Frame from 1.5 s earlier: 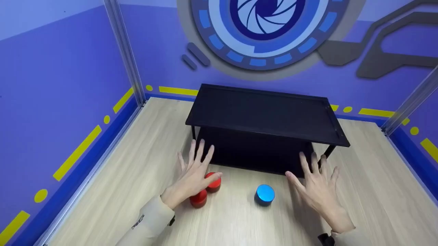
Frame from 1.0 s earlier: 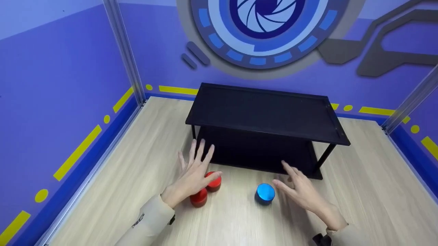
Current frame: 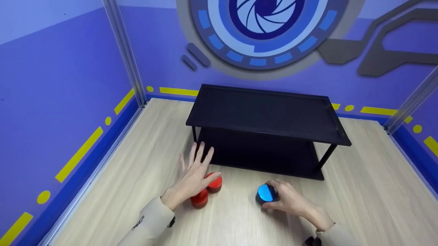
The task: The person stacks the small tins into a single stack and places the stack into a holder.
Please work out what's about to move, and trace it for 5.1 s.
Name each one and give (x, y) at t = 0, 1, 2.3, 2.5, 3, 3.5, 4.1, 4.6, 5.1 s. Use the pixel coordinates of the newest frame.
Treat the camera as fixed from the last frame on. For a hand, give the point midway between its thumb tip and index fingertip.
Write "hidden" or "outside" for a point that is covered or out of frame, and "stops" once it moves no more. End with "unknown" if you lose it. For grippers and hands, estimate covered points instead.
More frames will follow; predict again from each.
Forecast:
red round tin: hidden (194, 176) (200, 165) (206, 165) (219, 167) (230, 168) (238, 172) (246, 176) (254, 179)
left hand: (218, 163) (194, 176) (204, 167) (210, 167) (224, 169) (234, 171) (242, 175) (251, 179) (259, 182)

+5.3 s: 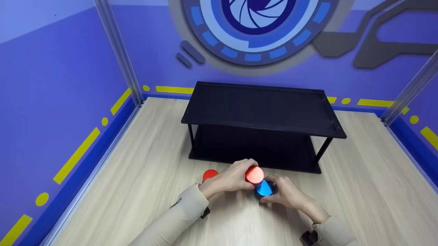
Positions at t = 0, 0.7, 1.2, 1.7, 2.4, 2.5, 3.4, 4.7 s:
red round tin: (254, 176) (262, 181) (265, 183) (266, 183) (264, 180) stops
left hand: (259, 179) (266, 185) (269, 186) (270, 186) (267, 183) (267, 182) (267, 181) (253, 173)

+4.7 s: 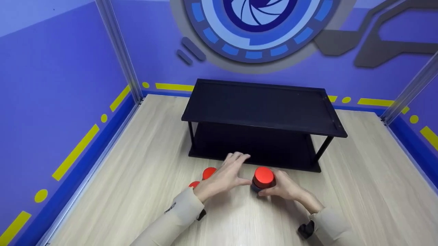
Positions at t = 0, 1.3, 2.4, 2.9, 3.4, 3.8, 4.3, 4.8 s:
red round tin: (194, 184) (198, 190) (202, 192) (209, 188) (216, 183) (221, 179) (226, 176) (235, 173)
left hand: (253, 171) (205, 192) (208, 195) (214, 191) (220, 185) (225, 181) (231, 180) (241, 175)

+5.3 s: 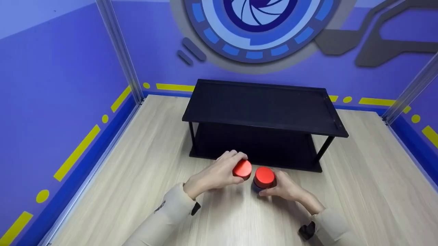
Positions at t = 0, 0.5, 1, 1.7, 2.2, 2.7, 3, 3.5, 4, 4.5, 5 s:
red round tin: (242, 169) (249, 167) (256, 166) (264, 169) (268, 171) stops
left hand: (248, 173) (255, 170) (261, 169) (269, 171) (273, 173) (274, 173) (274, 174) (275, 173) (273, 173) (269, 170) (245, 168)

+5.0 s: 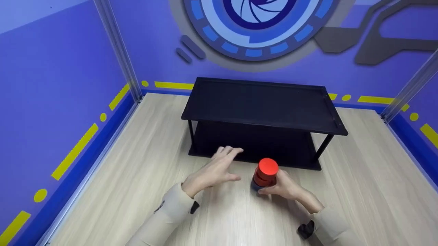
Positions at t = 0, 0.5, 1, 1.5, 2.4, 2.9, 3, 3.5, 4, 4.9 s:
red round tin: (211, 172) (211, 172) (211, 172) (212, 175) (219, 170) (229, 168) (230, 167) (238, 164) (242, 160) (255, 151)
left hand: (244, 166) (226, 172) (220, 177) (218, 177) (224, 173) (234, 170) (236, 170) (243, 166) (248, 163) (262, 154)

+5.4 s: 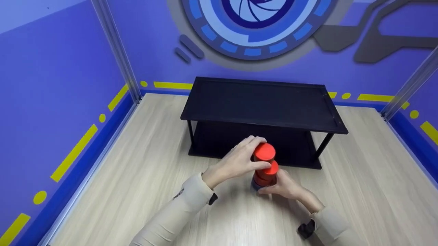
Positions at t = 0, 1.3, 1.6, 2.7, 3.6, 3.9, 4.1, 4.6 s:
red round tin: (264, 154) (271, 161) (271, 161) (271, 161) (271, 161) (271, 160) (271, 161) (272, 151)
left hand: (271, 156) (278, 163) (278, 164) (254, 171) (263, 182) (263, 184) (263, 183) (263, 177)

